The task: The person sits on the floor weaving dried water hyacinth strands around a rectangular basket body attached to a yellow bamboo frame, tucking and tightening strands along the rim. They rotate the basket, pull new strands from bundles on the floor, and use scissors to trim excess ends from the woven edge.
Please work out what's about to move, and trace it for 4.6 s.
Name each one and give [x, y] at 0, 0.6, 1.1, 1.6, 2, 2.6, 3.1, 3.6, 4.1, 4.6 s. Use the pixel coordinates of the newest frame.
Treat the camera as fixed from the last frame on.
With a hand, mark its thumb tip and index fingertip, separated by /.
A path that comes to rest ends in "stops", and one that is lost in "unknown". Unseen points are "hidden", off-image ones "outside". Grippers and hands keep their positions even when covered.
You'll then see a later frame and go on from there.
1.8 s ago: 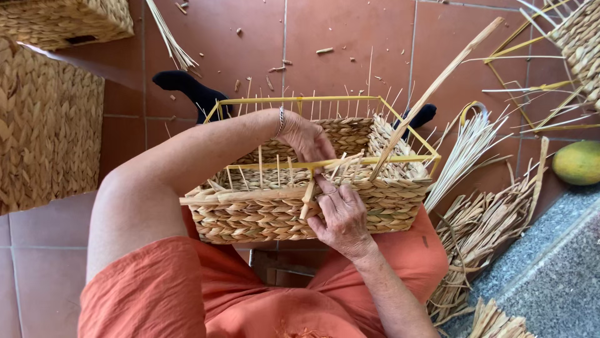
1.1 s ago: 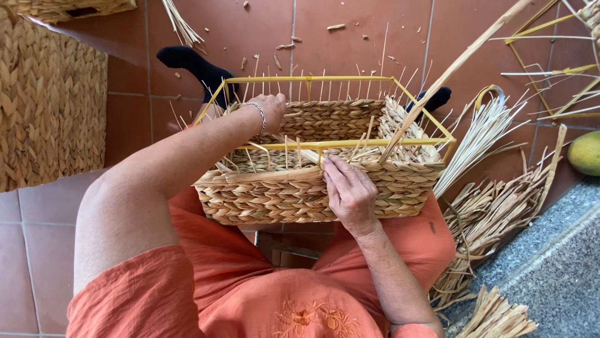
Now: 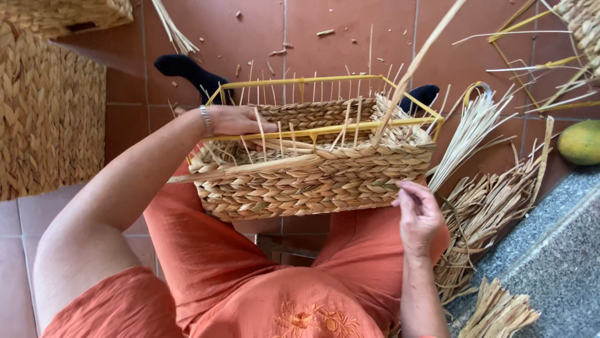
woven basket with yellow frame: [311, 155] [313, 152] [315, 142] [312, 152] [310, 149] [312, 153] [312, 152] stops
dried hyacinth strand with crooked tip: [244, 169] [266, 169] [229, 193] [190, 218] [177, 199] [171, 221] [174, 143] [191, 154] [165, 196] [169, 197]
short dried hyacinth strand: [277, 143] [255, 125] [259, 89] [262, 181] [260, 152] [242, 143] [241, 138] [277, 137] [265, 197] [265, 190]
left hand: [275, 132]/[259, 149] [258, 132]/[267, 114] [318, 109]/[317, 111] [289, 178]/[284, 169] [250, 157]/[245, 154] [249, 177]/[252, 166] [284, 176]/[294, 159] [295, 136]/[290, 133] [255, 160]/[250, 140] [247, 160]/[247, 149]
right hand: [402, 192]/[404, 186] [408, 159]/[423, 145] [409, 153]/[425, 141] [337, 148]/[337, 142] [311, 136]/[319, 110] [312, 138]/[304, 129] [309, 136]/[311, 129] [311, 137]/[309, 128] [302, 146]/[300, 139] [304, 128]/[309, 118]

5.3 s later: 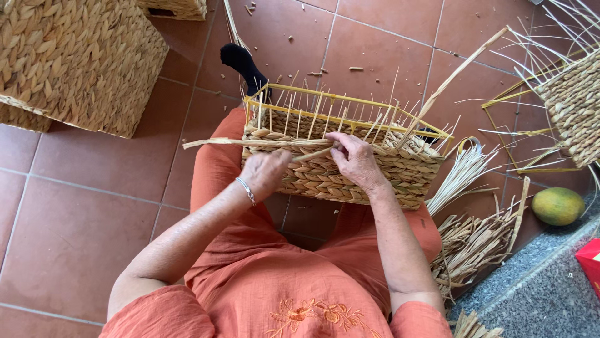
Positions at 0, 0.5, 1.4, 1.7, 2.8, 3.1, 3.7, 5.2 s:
dried hyacinth strand with crooked tip: [253, 143] [247, 148] [216, 182] [218, 188] [231, 127] [236, 109] [234, 116] [222, 145]
short dried hyacinth strand: [305, 157] [313, 108] [277, 133] [300, 149] hidden hidden hidden hidden
left hand: [277, 165]/[284, 157] [314, 145]/[317, 137] [286, 149]/[291, 133] [289, 166]/[292, 160] [272, 142]/[293, 131] [310, 140]/[313, 135] [308, 160]/[309, 154] [281, 138]/[290, 134]
right hand: [332, 151]/[327, 136] [332, 142]/[332, 138] [323, 138]/[326, 138] [325, 135]/[328, 136] [315, 146]/[314, 137] [325, 142]/[322, 136] [314, 138]/[315, 131] [300, 140]/[302, 140]

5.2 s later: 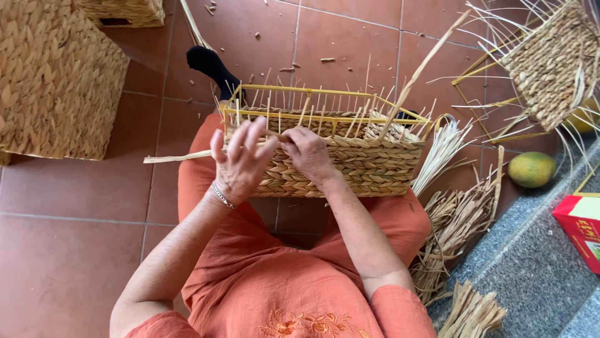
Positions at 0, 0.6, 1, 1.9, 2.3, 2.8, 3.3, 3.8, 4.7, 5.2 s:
dried hyacinth strand with crooked tip: [202, 155] [202, 159] [203, 161] [208, 166] [192, 164] [180, 136] [236, 103] [220, 127] [221, 144] [203, 143]
left hand: [261, 141]/[270, 136] [280, 139]/[280, 138] [282, 150]/[284, 148] [269, 161]/[276, 148] [243, 158]/[248, 142] [246, 142]/[247, 131] [278, 127]/[280, 127] [245, 139]/[250, 122] [255, 163]/[246, 157] [245, 126]/[243, 118]
right hand: [281, 140]/[283, 139] [292, 135]/[293, 129] [288, 136]/[288, 130] [290, 135]/[291, 134] [286, 130]/[292, 120] [281, 142]/[278, 133] [286, 135]/[284, 130] [277, 138]/[274, 133] [265, 138]/[258, 133] [270, 138]/[270, 127]

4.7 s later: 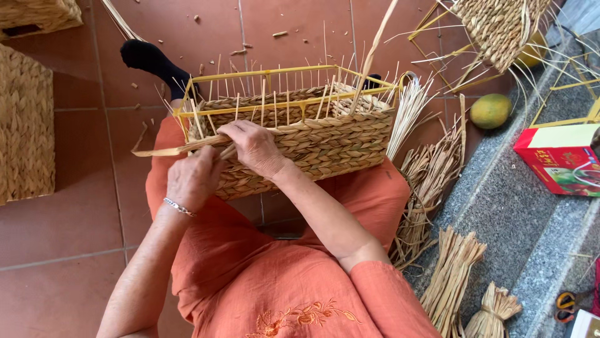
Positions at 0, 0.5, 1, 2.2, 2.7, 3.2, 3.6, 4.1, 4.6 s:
woven basket with yellow frame: [286, 131] [298, 123] [301, 121] [288, 132] [261, 121] [251, 108] [245, 106] [244, 102] [245, 100]
dried hyacinth strand with crooked tip: [183, 148] [150, 153] [149, 153] [159, 149] hidden hidden hidden hidden hidden
left hand: [225, 161]/[214, 156] [204, 124]/[200, 116] [236, 152]/[235, 145] [187, 138]/[182, 141] [153, 137]/[146, 141] [161, 110]/[146, 118] [162, 112]/[152, 119] [166, 110]/[156, 113] [180, 113]/[170, 113]
right hand: [229, 133]/[220, 130] [234, 132]/[232, 120] [233, 126]/[231, 121] [378, 134]/[395, 119] [402, 184]/[406, 177] [444, 275]/[451, 277] [442, 275]/[451, 277] [448, 282]/[450, 282] [440, 281]/[443, 280]

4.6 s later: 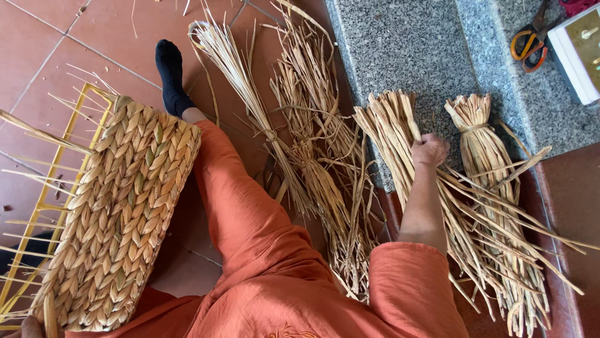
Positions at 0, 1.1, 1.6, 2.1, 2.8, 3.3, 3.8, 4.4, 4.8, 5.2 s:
woven basket with yellow frame: [105, 211] [93, 198] [93, 198] [98, 188] [117, 170] [124, 165] [121, 171] [130, 160] [123, 169] [138, 153]
long thick dried hyacinth strand: [419, 141] [147, 260] outside outside outside outside outside outside outside outside
left hand: [51, 295]/[47, 303] outside outside [29, 314]/[14, 317] [77, 258]/[55, 259] [104, 292]/[77, 296] outside [60, 264]/[56, 271] [43, 309]/[7, 308] [73, 282]/[73, 289]
right hand: [416, 139]/[418, 135] [245, 164]/[238, 162] [267, 131]/[265, 121] [53, 266]/[35, 264] [71, 260]/[61, 264] [65, 243]/[50, 250] [63, 271]/[45, 273] [57, 261]/[46, 263] [54, 270]/[45, 275] [52, 264]/[42, 258]

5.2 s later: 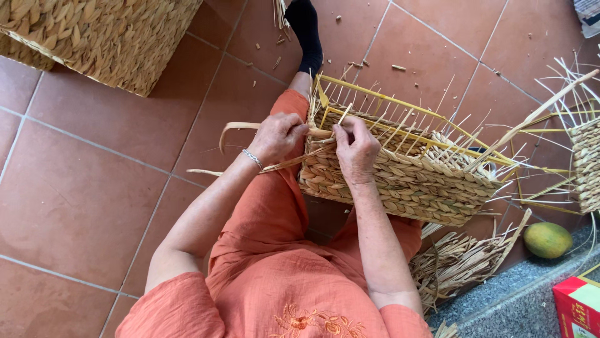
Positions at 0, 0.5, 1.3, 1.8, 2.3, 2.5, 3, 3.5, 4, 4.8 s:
woven basket with yellow frame: [403, 158] [403, 158] [404, 158] [402, 158] [402, 162] [405, 163] [380, 176] [402, 180] stops
dried hyacinth strand with crooked tip: [267, 169] [244, 145] [295, 156] [285, 164] stops
long thick dried hyacinth strand: [253, 126] [263, 125] [253, 46] [289, 31] [331, 67] [383, 82] [371, 134] [275, 151] [268, 135] [268, 135]
long thin dried hyacinth strand: hidden hidden hidden hidden hidden hidden hidden [386, 331] [394, 315] [272, 155]
left hand: [306, 128]/[299, 128] [282, 148]/[277, 148] [320, 127]/[325, 119] [321, 115]/[332, 104] [295, 116]/[295, 107] [309, 120]/[311, 117] [247, 121]/[249, 117] [190, 96]/[186, 98] [171, 109]/[181, 115] [193, 113]/[208, 113]
right hand: [335, 124]/[344, 120] [330, 141]/[328, 127] [331, 125]/[339, 114] [314, 130]/[325, 122] [361, 164]/[362, 154] [429, 218]/[426, 212] [411, 318]/[410, 315] [368, 320]/[371, 320] [383, 312]/[390, 317] [337, 213]/[337, 208]

